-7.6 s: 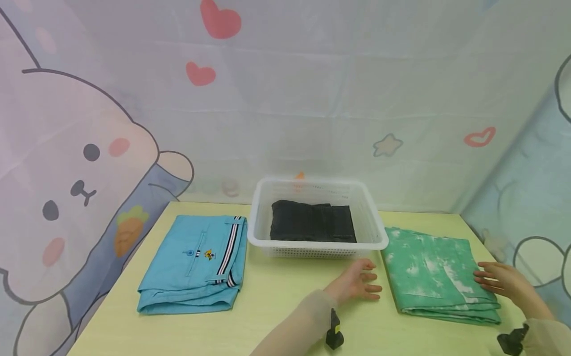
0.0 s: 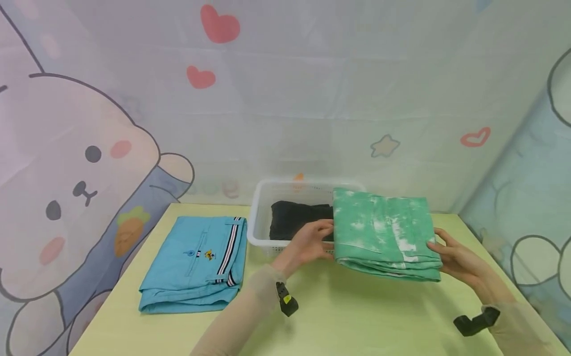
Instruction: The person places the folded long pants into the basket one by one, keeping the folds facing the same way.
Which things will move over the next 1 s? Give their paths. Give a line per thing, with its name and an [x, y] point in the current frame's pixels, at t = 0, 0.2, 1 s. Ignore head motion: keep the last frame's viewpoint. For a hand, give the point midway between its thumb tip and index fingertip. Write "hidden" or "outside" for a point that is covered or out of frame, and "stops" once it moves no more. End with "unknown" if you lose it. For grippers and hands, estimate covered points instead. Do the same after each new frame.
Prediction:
folded green tie-dye pants: [385, 233] [379, 233] [359, 227]
left hand: [331, 220] [327, 219] [308, 213]

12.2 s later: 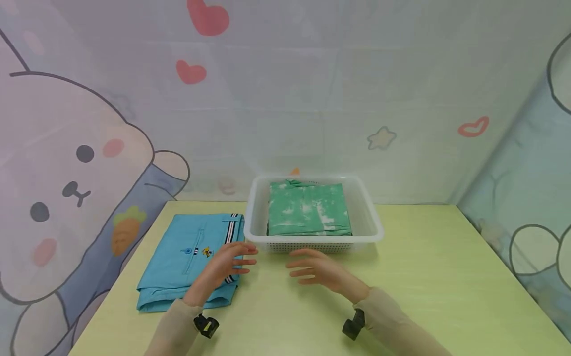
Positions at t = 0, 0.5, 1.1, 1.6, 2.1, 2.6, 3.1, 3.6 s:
left hand: [254, 244] [244, 244] [221, 245] [189, 251] [171, 251] [161, 243] [150, 245] [160, 250]
right hand: [291, 253] [276, 258] [269, 269] [265, 268] [263, 264] [261, 262] [253, 260] [246, 256]

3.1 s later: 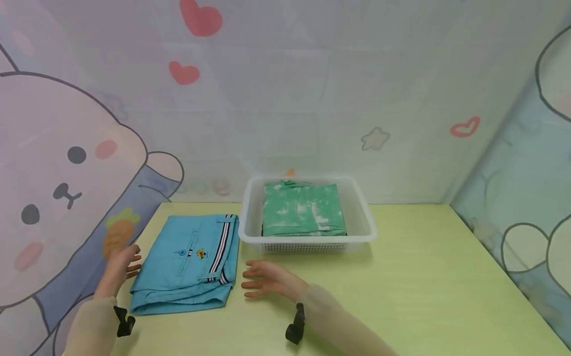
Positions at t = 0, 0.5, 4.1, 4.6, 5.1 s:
left hand: [144, 247] [153, 253] [150, 244] [154, 253] [153, 259]
right hand: [248, 261] [241, 257] [217, 255] [224, 257] [228, 260]

